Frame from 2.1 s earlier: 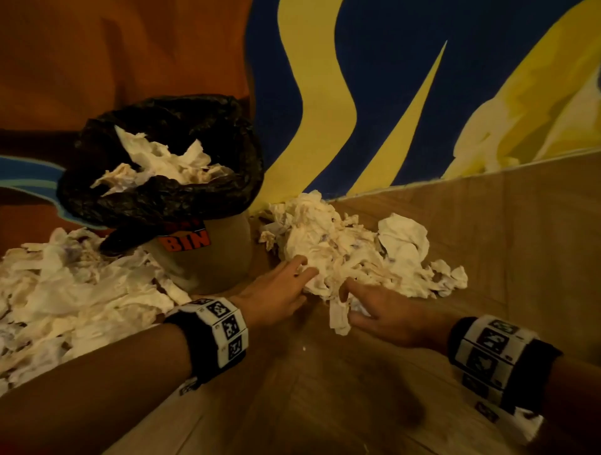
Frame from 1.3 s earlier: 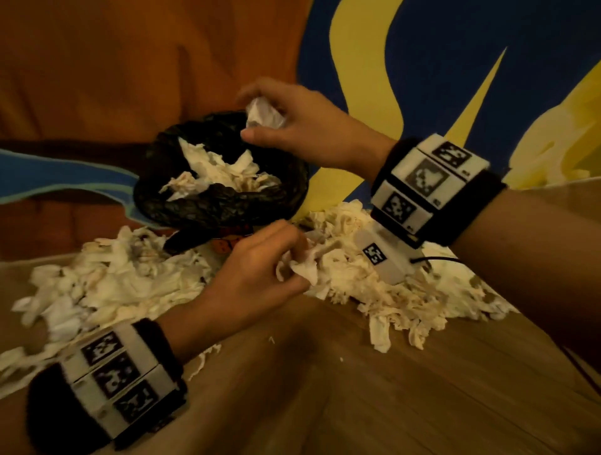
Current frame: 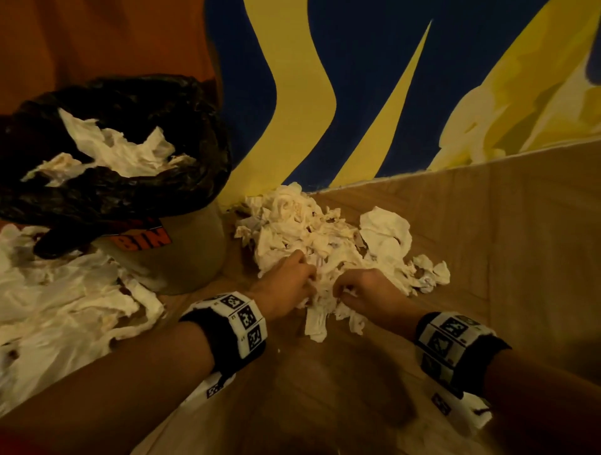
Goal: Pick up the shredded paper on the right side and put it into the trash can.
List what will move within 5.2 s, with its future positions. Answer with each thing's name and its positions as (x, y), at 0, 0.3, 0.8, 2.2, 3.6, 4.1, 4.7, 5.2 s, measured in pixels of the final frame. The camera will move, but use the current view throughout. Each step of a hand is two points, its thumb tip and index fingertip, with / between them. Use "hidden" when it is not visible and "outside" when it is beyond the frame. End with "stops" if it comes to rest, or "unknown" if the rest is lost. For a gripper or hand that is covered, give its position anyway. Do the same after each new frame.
stringy bunch of shredded paper: (325, 281) (329, 253) (127, 17) (87, 150) (87, 150) (87, 150) hidden hidden
long folded paper strip: (316, 321) (316, 321) (316, 321) (316, 321) (310, 294) (323, 274) (144, 32) (74, 137)
small cream paper wad: hidden hidden hidden hidden (278, 272) (277, 288) (89, 222) (57, 133)
left hand: (315, 289)/(316, 274) (312, 256)/(314, 251) outside (327, 305)/(340, 277) (291, 265)/(288, 270) (285, 295)/(284, 285) (110, 225)/(140, 230) (79, 156)/(13, 54)
right hand: (342, 293)/(334, 293) (356, 249)/(356, 243) (185, 9)/outside (332, 323)/(335, 279) (334, 260)/(329, 249) (353, 244)/(337, 241) outside (114, 153)/(140, 167)

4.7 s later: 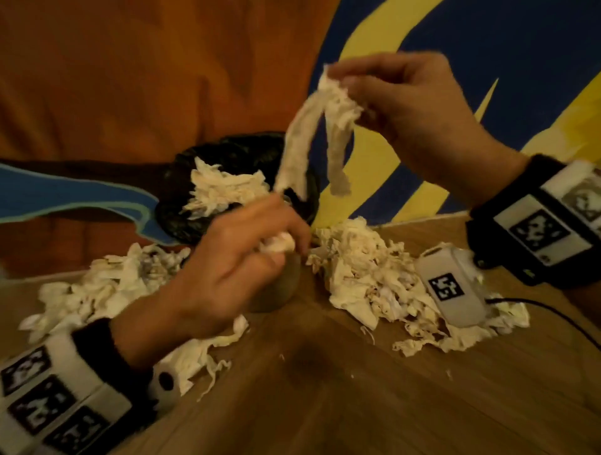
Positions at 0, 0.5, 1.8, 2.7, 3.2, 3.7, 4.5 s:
long folded paper strip: (321, 122) (226, 182) hidden hidden hidden hidden hidden
small cream paper wad: (277, 244) (210, 179) hidden hidden hidden hidden hidden
wide torn paper piece: (355, 302) (355, 302) (355, 302) (355, 302) (355, 302) (364, 282) (306, 113)
left hand: (287, 247)/(310, 251) (223, 195)/(192, 127) (226, 199)/(160, 133) (366, 284)/(368, 277) (352, 300)/(348, 253) (358, 259)/(357, 257) (262, 85)/(285, 82)
right hand: (346, 82)/(329, 75) (244, 193)/(254, 203) (192, 178)/(197, 179) (441, 261)/(432, 267) (436, 332)/(422, 283) (462, 279)/(449, 280) (375, 120)/(370, 118)

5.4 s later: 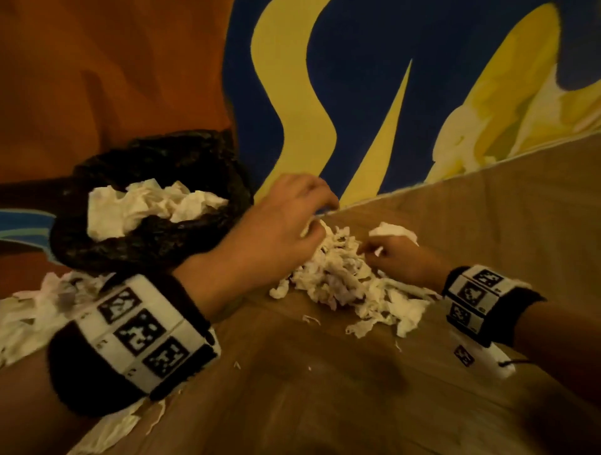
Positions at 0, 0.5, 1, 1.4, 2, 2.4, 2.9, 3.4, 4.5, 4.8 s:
tangled bunch of paper shreds: hidden (388, 309) (381, 304) (324, 241) (151, 171) (170, 200) (153, 199) stops
crumpled bunch of paper shreds: hidden hidden hidden hidden hidden (326, 284) (326, 284) (326, 284) (308, 277) (307, 232)
left hand: (323, 221)/(340, 206) (364, 318)/(390, 294) (367, 320)/(378, 305) (331, 241)/(332, 233) (141, 159)/(139, 147) (148, 204)/(140, 212) (293, 200)/(284, 203) (305, 304)/(293, 270) (302, 305)/(303, 282) (310, 256)/(309, 246)
right hand: (367, 257)/(359, 255) (403, 330)/(398, 303) (399, 307)/(400, 302) (409, 214)/(412, 233) (186, 163)/(174, 166) (187, 169)/(167, 172) (327, 253)/(319, 248) (329, 307)/(314, 272) (320, 277)/(314, 262) (320, 228)/(321, 221)

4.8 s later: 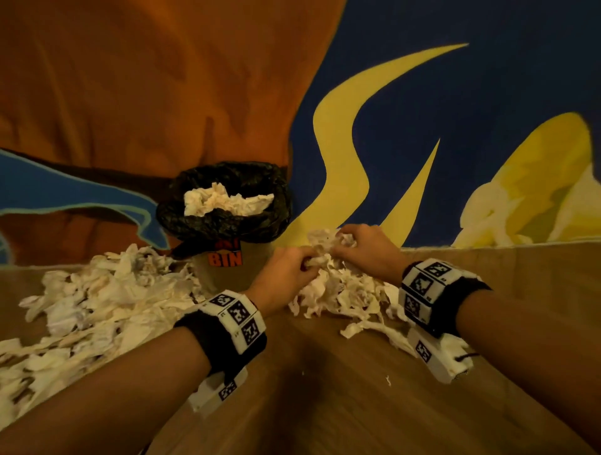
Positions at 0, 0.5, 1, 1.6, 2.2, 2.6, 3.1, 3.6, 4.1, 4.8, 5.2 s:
crumpled bunch of paper shreds: (324, 249) (255, 170) (237, 192) (233, 198) (233, 198) (233, 198) hidden hidden hidden hidden hidden
handful of torn paper scraps: hidden (310, 296) (310, 296) (310, 296) (301, 320) (315, 272) (233, 172) (250, 191) stops
narrow twisted paper strip: (380, 330) (380, 330) (380, 330) (380, 330) (380, 330) (380, 330) (380, 330) (380, 330) (380, 330) (377, 340) (358, 262)
left hand: (321, 264)/(323, 257) (246, 167)/(250, 159) (222, 187)/(221, 193) (299, 319)/(305, 299) (275, 360)/(281, 352) (304, 287)/(310, 279) (229, 172)/(223, 162) (245, 180)/(242, 160) (320, 322)/(323, 311) (303, 294)/(306, 267) (307, 275)/(309, 279)
right hand: (334, 244)/(337, 242) (258, 157)/(260, 153) (232, 182)/(249, 198) (314, 295)/(302, 285) (301, 324)/(296, 325) (309, 254)/(308, 257) (239, 158)/(242, 170) (276, 181)/(275, 180) (365, 300)/(375, 310) (358, 321)/(347, 320) (355, 248)/(344, 253)

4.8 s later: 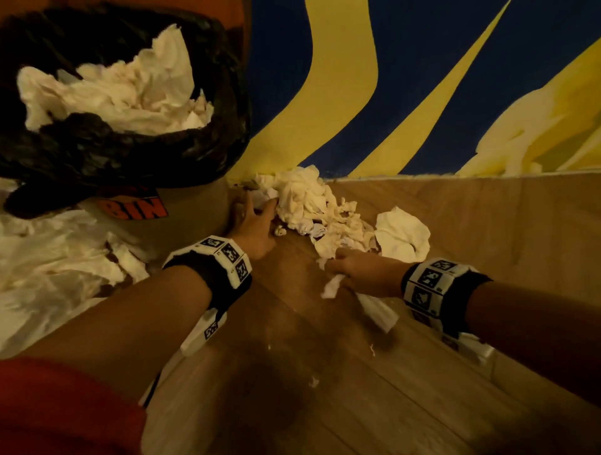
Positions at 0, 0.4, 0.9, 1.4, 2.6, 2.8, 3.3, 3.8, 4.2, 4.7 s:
narrow twisted paper strip: (362, 298) (351, 207) (227, 38) (136, 33) hidden hidden hidden hidden hidden hidden
crumpled paper wad: (437, 289) (437, 289) (437, 289) (437, 289) (437, 289) (437, 289) (422, 282) (398, 287) (389, 163) outside
stringy paper clump: (344, 249) (344, 249) (344, 249) (344, 249) (344, 249) (344, 249) (351, 263) (340, 258) (306, 236) outside
left hand: (271, 240)/(275, 203) (277, 218)/(279, 221) (340, 191)/(348, 191) (46, 51)/outside (359, 123)/(337, 118) (358, 229)/(347, 219) (356, 304)/(367, 272) (328, 284)/(337, 279) (312, 241)/(330, 234) outside
right hand: (342, 278)/(326, 274) (350, 187)/(333, 195) (214, 0)/(204, 13) (156, 118)/(148, 82) (348, 162)/(343, 171) (402, 246)/(399, 252) (403, 287)/(414, 272) (393, 294)/(391, 294) (382, 149)/(382, 138) outside

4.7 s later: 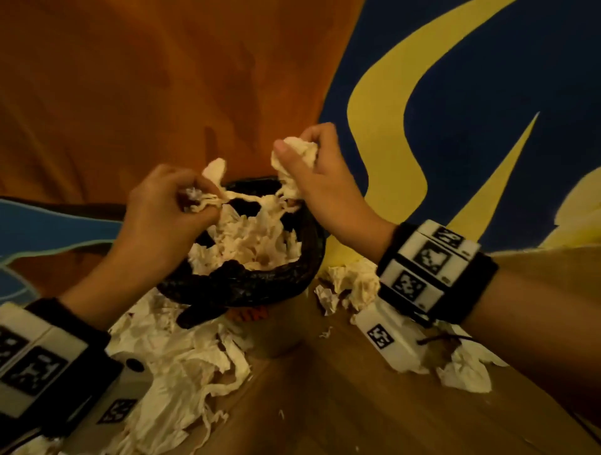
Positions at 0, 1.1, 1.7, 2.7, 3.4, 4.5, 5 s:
crumpled paper wad: (294, 164) (264, 232) (264, 232) hidden hidden hidden hidden
stringy paper clump: (208, 192) (215, 246) (215, 246) hidden hidden hidden hidden
white paper scrap: (465, 372) (470, 383) (421, 270) hidden hidden hidden hidden
crumpled cream paper scrap: hidden (417, 343) (401, 349) hidden hidden hidden hidden
large crumpled white paper sheet: (486, 330) (486, 330) (486, 330) (486, 330) (455, 320) (272, 227) (262, 231)
left hand: (221, 208)/(223, 197) (409, 376)/(446, 353) (398, 367)/(414, 359) (366, 234)/(356, 198) (357, 316)/(346, 276) (288, 217)/(283, 184) (373, 256)/(364, 231)
right hand: (280, 146)/(296, 150) (462, 391)/(444, 360) (401, 272)/(403, 264) (444, 290)/(446, 281) (456, 320)/(446, 320) (324, 147)/(303, 171) (421, 299)/(424, 306)

